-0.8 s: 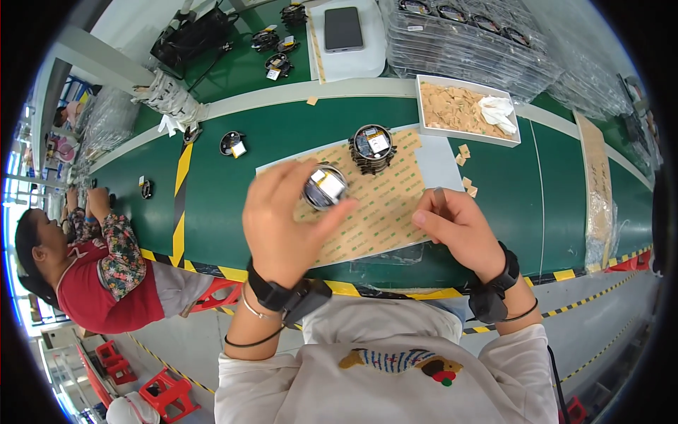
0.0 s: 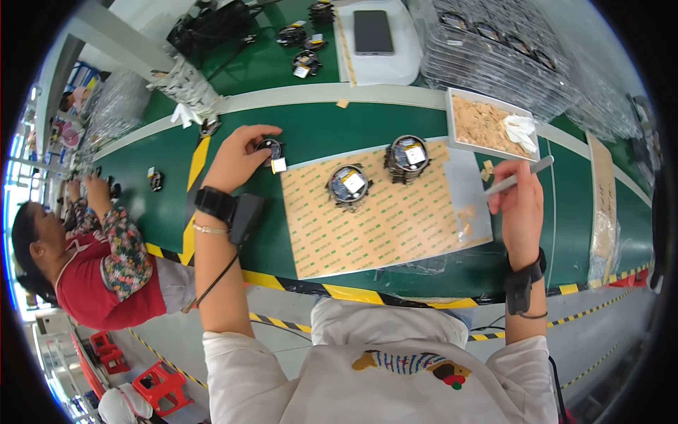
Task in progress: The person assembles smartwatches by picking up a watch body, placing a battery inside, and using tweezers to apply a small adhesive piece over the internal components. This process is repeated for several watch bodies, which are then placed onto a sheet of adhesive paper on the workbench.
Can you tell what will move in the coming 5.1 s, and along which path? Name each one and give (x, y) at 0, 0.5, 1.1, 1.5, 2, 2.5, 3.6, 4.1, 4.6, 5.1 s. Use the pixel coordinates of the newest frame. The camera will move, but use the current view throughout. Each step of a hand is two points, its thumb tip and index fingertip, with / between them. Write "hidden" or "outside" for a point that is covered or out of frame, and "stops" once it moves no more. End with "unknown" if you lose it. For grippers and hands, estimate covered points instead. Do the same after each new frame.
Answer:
round black smartwatch body: (270, 151) (352, 219) (452, 222) (446, 205) (442, 205) (438, 202) (444, 200) (446, 195) (447, 196) (452, 204)
metal tweezers: (516, 177) (491, 163) (509, 161) (503, 192) (498, 214) (495, 214) (478, 218) (488, 213) (493, 212) (493, 193)
small tan adhesive square: hidden hidden (460, 158) (448, 206) hidden hidden hidden hidden hidden hidden
left hand: (263, 153)/(270, 126) (340, 213)/(346, 197) (440, 217)/(450, 214) (433, 206)/(439, 195) (441, 207)/(447, 202) (434, 206)/(449, 200) (438, 202)/(446, 200) (435, 198)/(447, 185) (438, 203)/(448, 185) (446, 214)/(452, 196)
right hand: (521, 166)/(497, 172) (477, 159)/(477, 154) (500, 158)/(499, 157) (490, 194)/(496, 193) (476, 215)/(481, 210) (474, 216)/(475, 210) (449, 221)/(457, 216) (453, 212)/(459, 213) (454, 210)/(459, 210) (459, 200)/(473, 201)

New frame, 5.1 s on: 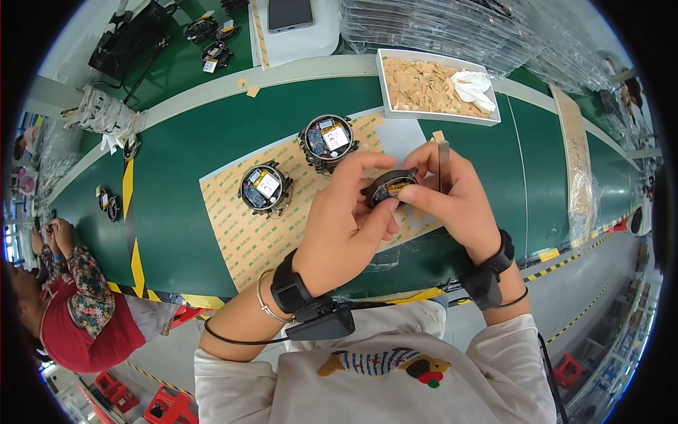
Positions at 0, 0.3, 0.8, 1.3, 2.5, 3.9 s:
round black smartwatch body: (392, 189) (388, 202) (395, 203) (258, 185) stops
metal tweezers: (444, 170) (446, 184) (448, 183) (419, 163) (419, 175) hidden
tan backing paper scrap: (253, 91) (253, 91) (253, 91) (253, 91) (252, 92) (367, 109)
left hand: (388, 200)/(393, 176) (394, 211)/(389, 194) (402, 213)/(385, 189) (275, 212)/(238, 171) (343, 301)/(345, 238) (348, 279)/(320, 214)
right hand: (403, 181)/(422, 179) (396, 201)/(419, 200) (398, 198)/(424, 206) (418, 169)/(418, 157) (277, 88)/(260, 89) (406, 137)/(371, 123)

